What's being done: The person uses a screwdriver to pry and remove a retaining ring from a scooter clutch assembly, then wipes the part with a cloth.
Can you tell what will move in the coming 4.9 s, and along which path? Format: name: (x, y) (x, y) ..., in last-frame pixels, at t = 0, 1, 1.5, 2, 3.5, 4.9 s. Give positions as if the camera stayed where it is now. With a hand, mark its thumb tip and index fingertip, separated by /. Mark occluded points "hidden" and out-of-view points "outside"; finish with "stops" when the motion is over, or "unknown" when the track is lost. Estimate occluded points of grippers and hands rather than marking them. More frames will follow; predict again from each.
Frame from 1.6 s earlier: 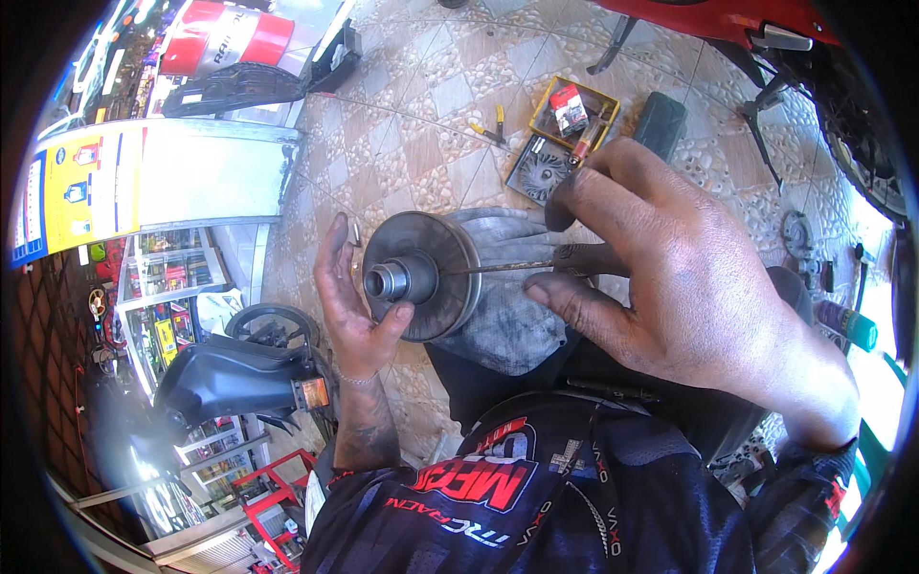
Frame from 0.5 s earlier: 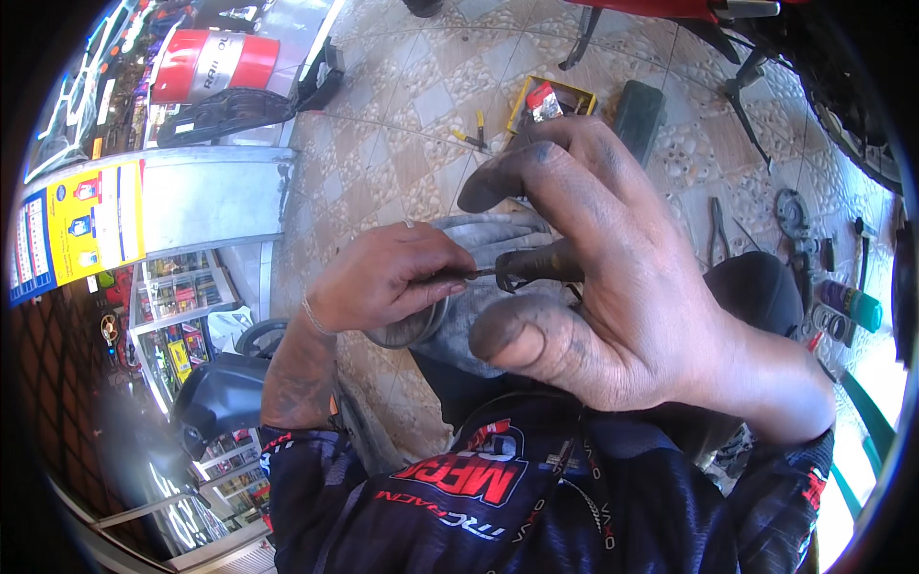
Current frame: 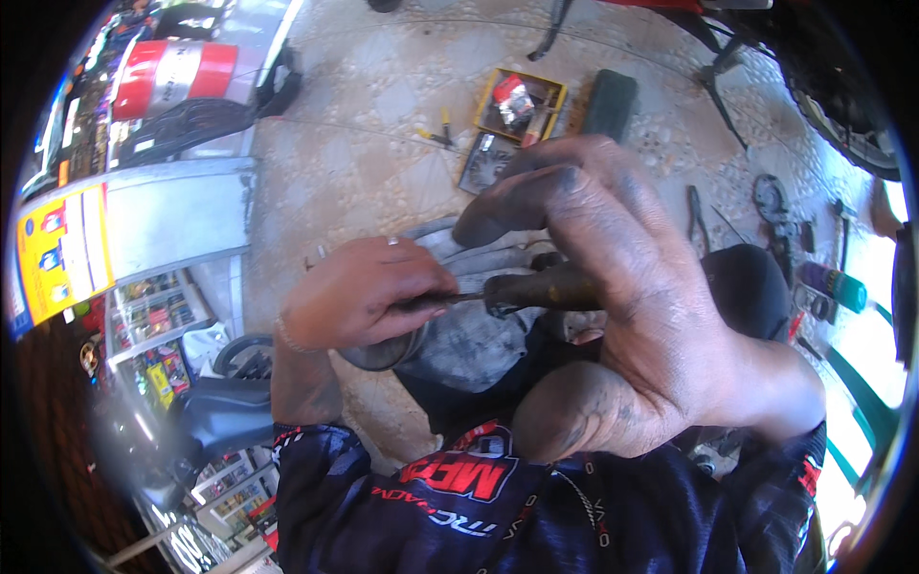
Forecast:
round steel clutch pulley assembly: (385, 339) (368, 342) (372, 347) (369, 350) stops
black-handled screwdriver: (500, 294) (543, 291) (529, 289) (503, 294) (496, 306) (498, 289)
large steel wrench: hidden hidden (815, 241) (724, 278) (641, 190) hidden
left hand: (435, 315)/(447, 290) (437, 314)/(453, 292) (434, 316)/(442, 293) (430, 322)/(438, 298) (428, 334)/(443, 309) (421, 317)/(436, 294)
right hand: (522, 474)/(487, 192) (707, 243)/(722, 225) (738, 339)/(772, 245) (721, 334)/(744, 276) (587, 268)/(588, 210) (853, 297)/(866, 225)

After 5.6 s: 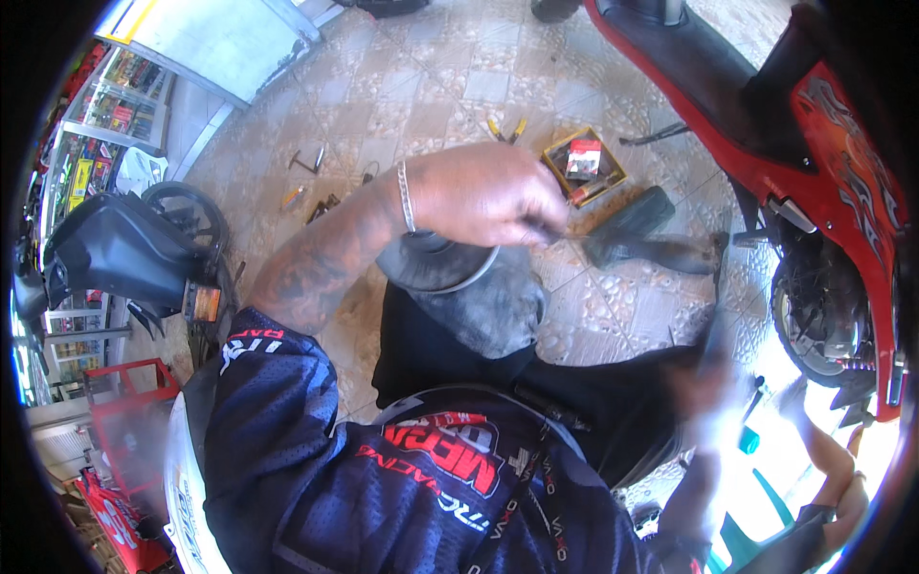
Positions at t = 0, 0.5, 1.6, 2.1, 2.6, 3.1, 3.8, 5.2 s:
round steel clutch pulley assembly: (441, 258) (437, 263) (439, 260) (445, 259) (434, 264) (440, 259) (439, 246) (484, 156)
black-handled screwdriver: (625, 247) (621, 245) (618, 236) (608, 234) (585, 260) (667, 304) hidden hidden
large steel wrench: (714, 344) (839, 342) hidden hidden hidden hidden hidden hidden
cylindrical metal retaining sleeve: hidden hidden hidden hidden hidden hidden (421, 229) (509, 97)
left hand: (536, 243)/(550, 230) (527, 247)/(543, 232) (530, 241)/(540, 222) (539, 241)/(546, 222) (526, 247)/(539, 228) (538, 224)/(571, 180) (545, 183)/(557, 68) (348, 123)/(431, 79)
right hand: (728, 346)/(750, 324) (818, 340)/(831, 314) (671, 350)/(683, 336) (625, 266)/(644, 227) (578, 264)/(609, 279) (673, 324)/(679, 328) (482, 229)/(491, 229) (584, 152)/(551, 163)

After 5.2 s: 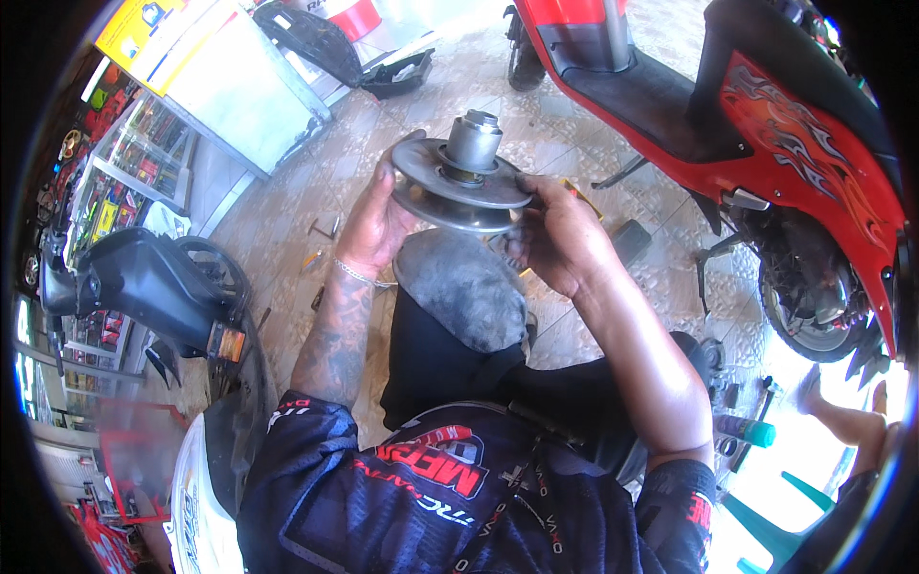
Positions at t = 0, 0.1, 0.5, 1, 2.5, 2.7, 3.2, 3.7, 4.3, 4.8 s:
round steel clutch pulley assembly: (459, 187) (459, 183) (465, 201) (519, 249) (445, 228) (450, 230) (443, 235) (459, 235) (449, 219) (469, 231)
cylindrical metal retaining sleeve: (471, 146) (469, 139) (476, 148) (542, 197) (507, 218) (506, 216) (506, 213) (523, 221) (507, 194) (490, 174)
left hand: (374, 164)/(423, 141) (350, 174)/(431, 137) (335, 191)/(426, 142) (432, 232)/(510, 182) (437, 212)/(476, 169) (442, 205)/(475, 176) (443, 204)/(482, 174) (458, 209)/(500, 185) (456, 228)/(514, 207) (447, 187)/(532, 168)
right hand: (527, 176)/(506, 188) (533, 170)/(506, 181) (557, 199)/(509, 210) (524, 241)/(546, 178) (478, 171)/(509, 214) (470, 178)/(510, 202) (496, 258)/(499, 185) (526, 220)/(540, 195) (484, 306)/(508, 267) (502, 339)/(498, 284)

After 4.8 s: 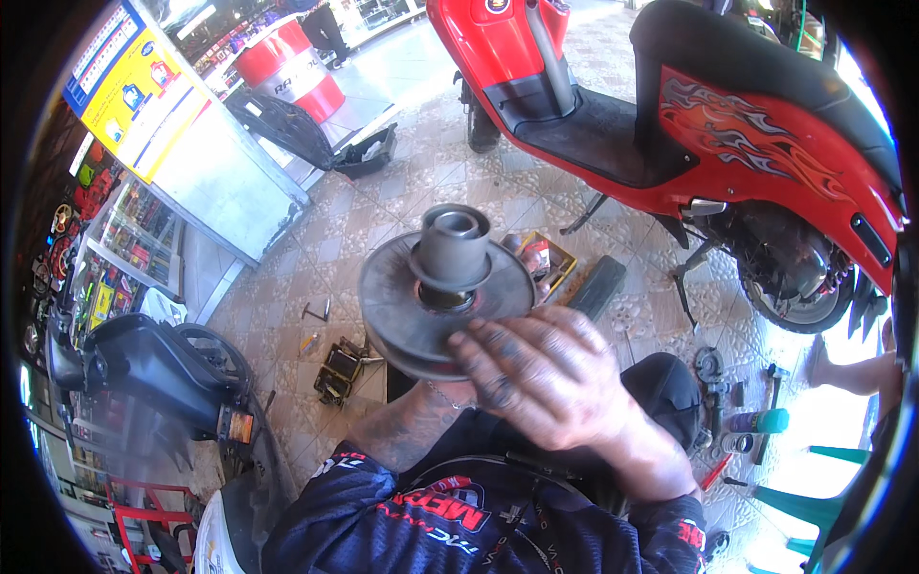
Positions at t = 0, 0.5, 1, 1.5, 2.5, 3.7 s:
round steel clutch pulley assembly: (442, 301) (434, 320) (431, 322) (437, 330) (473, 293) (631, 269)
cylindrical metal retaining sleeve: (452, 251) (440, 286) (423, 272) (429, 295) (496, 281) (625, 234)
left hand: (421, 266)/(489, 237) (410, 296)/(467, 254) (436, 282)/(487, 264) (430, 295)/(498, 278) (447, 263)/(511, 256) (581, 251)/(608, 246)
right hand: (483, 385)/(469, 341) (494, 375)/(505, 326) (490, 385)/(463, 362) (460, 407)/(480, 346) (501, 221)/(490, 260) (671, 268)/(650, 270)

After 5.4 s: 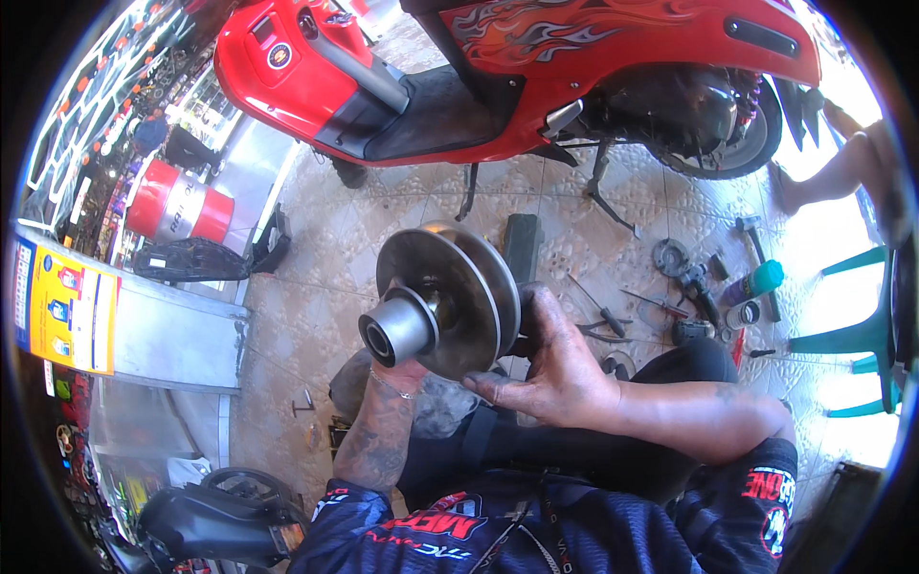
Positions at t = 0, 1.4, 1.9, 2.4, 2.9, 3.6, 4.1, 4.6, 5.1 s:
round steel clutch pulley assembly: (449, 300) (470, 265) (498, 282) (483, 266) (481, 267) (480, 269) (472, 270) (494, 287) (495, 285)
cylindrical metal retaining sleeve: (401, 326) (424, 260) (486, 273) (463, 247) (449, 258) (466, 251) (455, 254) (489, 268) (491, 264)
left hand: (385, 284)/(419, 268) (414, 273)/(442, 254) (451, 275)/(469, 254) (412, 264)/(448, 241) (424, 269)/(452, 250) (438, 268)/(461, 251) (432, 269)/(457, 255) (450, 269)/(476, 255) (449, 262)/(476, 250)
right hand: (471, 378)/(492, 292) (473, 346)/(493, 266) (542, 218)/(526, 234) (547, 243)/(528, 231) (520, 273)/(530, 238) (526, 275)/(532, 241) (523, 320)/(523, 231) (546, 253)/(548, 229) (525, 235)/(535, 260)

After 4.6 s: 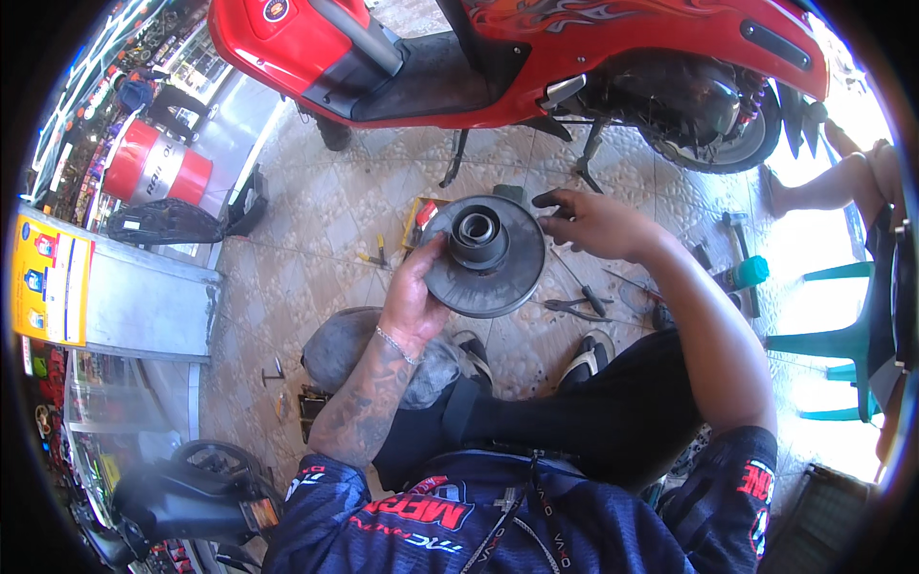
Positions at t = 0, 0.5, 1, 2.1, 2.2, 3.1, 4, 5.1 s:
round steel clutch pulley assembly: (482, 258) (483, 256) (468, 254) (471, 255) (470, 256) (476, 269) (500, 251) (395, 219)
cylindrical metal retaining sleeve: (478, 238) (480, 234) (469, 238) (503, 263) (497, 257) (615, 236) (572, 220) hidden
left hand: (438, 236)/(465, 223) (437, 228)/(465, 219) (429, 229)/(457, 218) (452, 261)/(453, 229) (449, 259)/(449, 228) (451, 248)/(455, 235) (480, 227)/(481, 223) (331, 222)/(369, 196)
right hand: (540, 226)/(541, 203) (518, 206)/(526, 234) (517, 219)/(513, 243) (511, 283)/(501, 243) (517, 283)/(476, 245) (615, 250)/(611, 232) (555, 204)/(555, 201) (433, 234)/(400, 160)

